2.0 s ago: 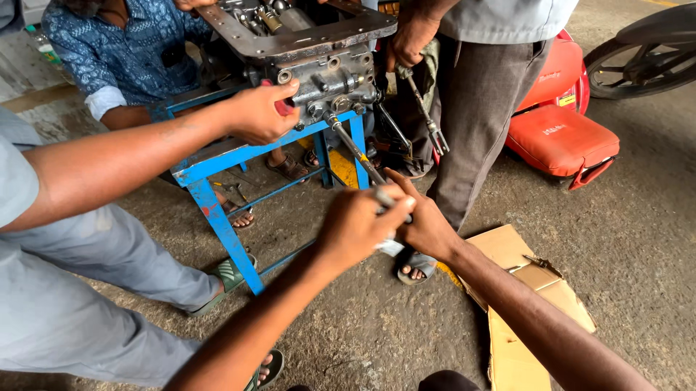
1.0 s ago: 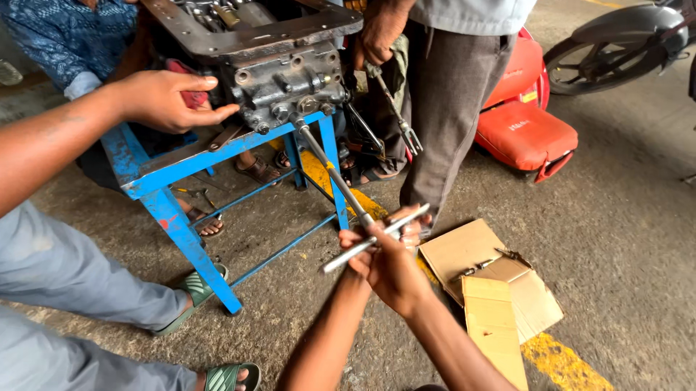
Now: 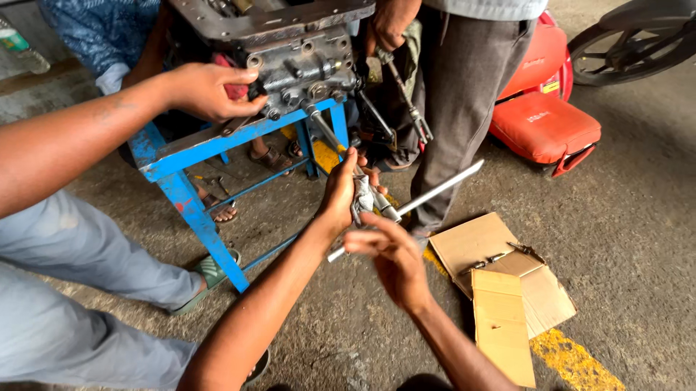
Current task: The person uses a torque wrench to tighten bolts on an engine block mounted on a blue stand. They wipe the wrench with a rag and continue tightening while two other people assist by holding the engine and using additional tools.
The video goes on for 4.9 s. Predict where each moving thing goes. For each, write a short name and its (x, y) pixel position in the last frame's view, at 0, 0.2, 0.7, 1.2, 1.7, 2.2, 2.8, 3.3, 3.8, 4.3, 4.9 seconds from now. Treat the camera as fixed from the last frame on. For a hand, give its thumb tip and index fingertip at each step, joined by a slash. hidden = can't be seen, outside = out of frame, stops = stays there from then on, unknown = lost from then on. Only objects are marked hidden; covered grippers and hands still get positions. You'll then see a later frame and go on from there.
long socket wrench extension with yellow tape: (349, 161) (351, 159) (348, 163) (329, 167) (320, 173) (325, 180) (325, 176) (319, 183) (322, 181) (329, 197) (341, 180)
plain steel handle bar: (406, 210) (407, 188) (407, 226) (370, 242) (333, 250) (274, 284) (296, 301) (309, 304) (308, 299) (314, 322) (330, 292)
crumpled grey-white rag: (362, 198) (366, 199) (361, 205) (310, 248) hidden hidden hidden hidden hidden hidden hidden
left hand: (351, 147)/(363, 161) (345, 141)/(359, 154) (360, 153)/(367, 165) (343, 199)/(337, 217) (294, 275)/(289, 271) (230, 317)/(229, 297) (262, 328)/(272, 305) (271, 330)/(290, 308) (243, 112)/(252, 115) (251, 124)/(265, 137) (278, 97)/(294, 112)
right hand: (386, 239)/(359, 227) (414, 216)/(369, 224) (382, 201)/(374, 207) (373, 199)/(349, 200) (363, 202)/(345, 201) (383, 196)/(346, 199) (355, 215)/(356, 212) (356, 207)/(345, 213) (372, 233)/(356, 231) (390, 240)/(375, 239) (393, 248)/(381, 248)

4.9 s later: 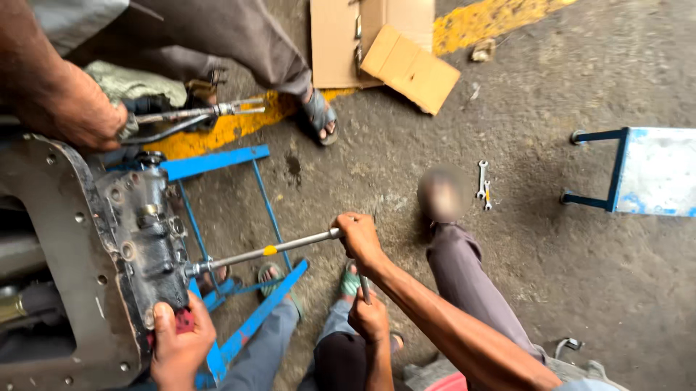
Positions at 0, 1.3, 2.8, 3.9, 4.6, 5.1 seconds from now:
long socket wrench extension with yellow tape: (270, 250) (212, 257) (233, 268) (222, 275) (225, 269) (223, 264)
plain steel handle bar: (365, 289) (333, 214) (309, 254) (298, 225) (289, 219) (280, 209)
crumpled grey-white rag: hidden (324, 227) (285, 276) (267, 277) (263, 275) (257, 268)
left hand: (151, 302)/(176, 285) (284, 215)/(288, 211) (233, 246)/(249, 250) (218, 248)/(234, 253) (204, 252)/(219, 253) (197, 254)/(213, 250)
right hand: (342, 220)/(338, 229) (348, 209)/(349, 231) (298, 199)/(275, 204) (292, 214)/(286, 235) (313, 285)/(298, 291) (307, 286)/(288, 291)

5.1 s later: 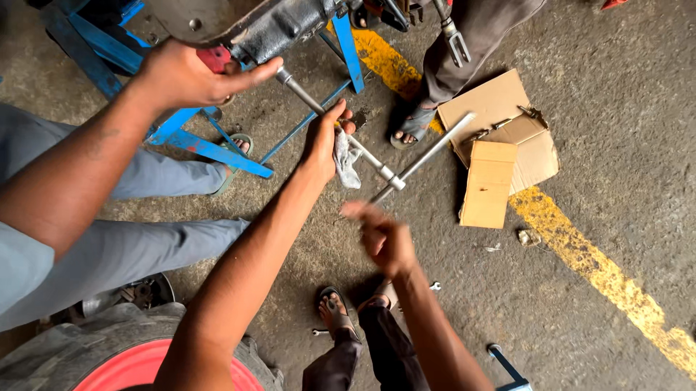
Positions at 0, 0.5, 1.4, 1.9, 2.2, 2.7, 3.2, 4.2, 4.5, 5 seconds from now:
long socket wrench extension with yellow tape: (339, 127) (336, 142) (337, 167) (332, 149) (335, 146) (330, 157) (371, 146) (499, 204) (434, 170) (375, 119)
plain steel handle bar: (419, 161) (389, 206) (405, 198) (413, 194) stops
crumpled grey-white rag: (347, 161) (365, 197) (358, 188) (348, 185) (331, 158) (336, 158) (325, 98) (447, 179) (417, 177) (363, 120)
left hand: (345, 99)/(349, 113) (365, 143)/(370, 160) (348, 143)/(363, 150) (353, 144)/(361, 146) (321, 111)/(335, 114) (315, 114)/(329, 108) (293, 49)/(301, 52) (461, 134)/(472, 146) (420, 130)/(437, 130) (355, 68)/(370, 66)
right hand: (368, 217)/(350, 200) (375, 231)/(355, 224) (402, 231)/(369, 217) (386, 187)/(369, 195) (370, 203)/(369, 194) (378, 214)/(365, 209) (404, 211)/(405, 189) (510, 242)/(510, 224) (455, 226)/(456, 206) (418, 169)/(399, 166)

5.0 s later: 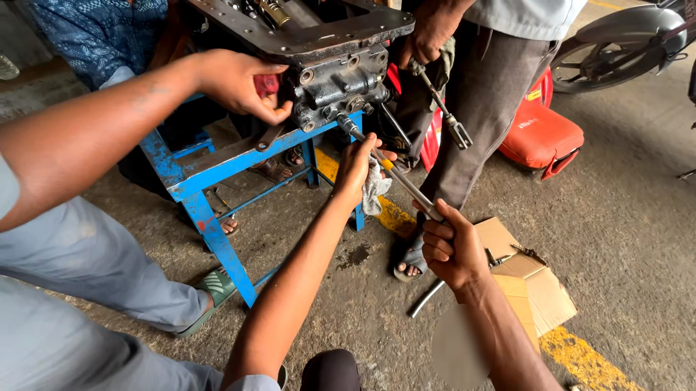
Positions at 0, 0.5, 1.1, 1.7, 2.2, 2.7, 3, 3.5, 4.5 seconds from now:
long socket wrench extension with yellow tape: (391, 169) (388, 162) (396, 169) (390, 167) (389, 173) (386, 174) (386, 175) (410, 175) (446, 164)
crumpled grey-white rag: (375, 188) (397, 207) (404, 209) (404, 213) (395, 207) (388, 197) (393, 201) (363, 160) (384, 148)
left hand: (371, 133)/(380, 142) (397, 161)/(404, 159) (400, 160)/(406, 160) (398, 159)/(399, 163) (386, 155)/(392, 157) (376, 155)/(382, 152) (377, 148)/(382, 153) (332, 115)/(337, 117) (356, 108)/(368, 106)
right hand: (442, 200)/(422, 204) (433, 203)/(416, 208) (442, 207)/(418, 210) (436, 209)/(437, 201) (451, 205)/(435, 210) (437, 208)/(412, 212) (438, 210)/(420, 213) (469, 215)/(456, 207) (492, 208)/(477, 197)

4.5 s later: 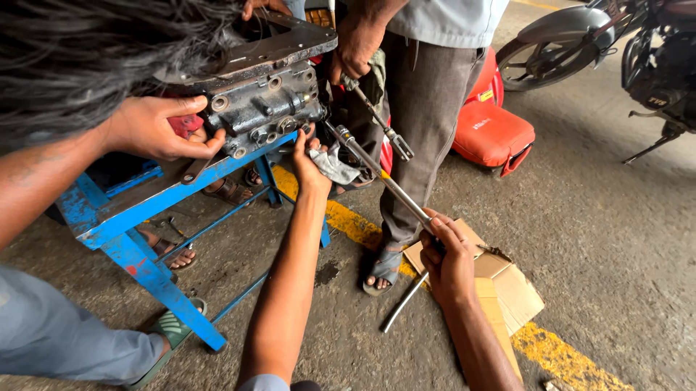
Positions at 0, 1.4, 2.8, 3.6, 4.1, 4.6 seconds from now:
long socket wrench extension with yellow tape: (388, 179) (389, 181) (414, 196) (545, 350) (547, 325) outside
crumpled grey-white rag: (334, 165) (340, 162) (358, 276) (440, 304) (409, 388) (517, 280)
long steel bolt: (306, 128) (301, 121) (359, 231) (462, 273) (471, 259) hidden
left hand: (300, 127)/(313, 123) (302, 122)/(308, 124) (356, 238)/(362, 249) (459, 287)/(445, 276) (424, 358)/(427, 361) (510, 274)/(503, 253)
right hand: (437, 221)/(424, 210) (434, 223)/(421, 209) (452, 226)/(436, 215) outside (523, 373)/(525, 363) (492, 326)/(491, 319)

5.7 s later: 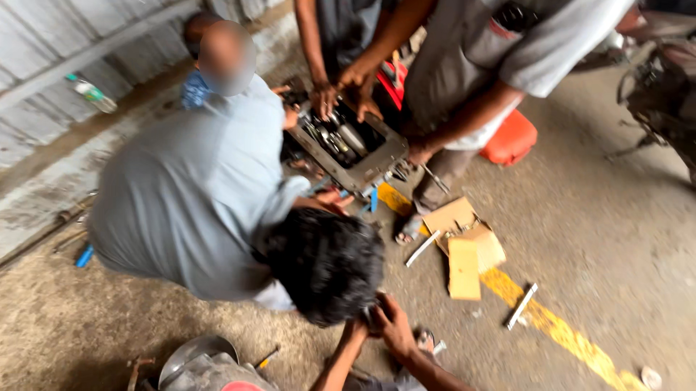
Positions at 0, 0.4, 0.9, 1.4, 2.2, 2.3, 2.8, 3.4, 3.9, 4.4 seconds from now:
long socket wrench extension with yellow tape: (522, 306) (522, 306) (522, 306) (522, 306) (558, 315) (551, 308) (436, 264) (378, 256) (371, 249) (372, 252)
plain steel handle bar: (423, 249) (423, 249) (423, 249) (423, 249) (429, 266) (428, 270) (439, 348) (385, 327) (382, 333) (389, 338)
crumpled grey-white rag: (372, 315) (430, 294) (422, 285) (436, 350) (450, 376) (452, 379) outside (410, 383) (406, 390) hidden
left hand: (374, 310)/(375, 307) (417, 301)/(423, 297) (414, 281)/(418, 283) (439, 331)/(442, 335) (414, 285)/(410, 280) (420, 286)/(415, 282) (451, 372)/(451, 375) (400, 358)/(402, 362) (396, 364)/(397, 368) (385, 371)/(380, 377)
right hand: (380, 307)/(376, 294) (440, 282)/(432, 276) (427, 284)/(428, 267) (532, 362)/(533, 370) (550, 367)/(554, 374) (548, 361)/(548, 366) (443, 304)/(439, 313) (395, 273)/(380, 279) (386, 269)/(376, 277) (381, 269)/(372, 280)

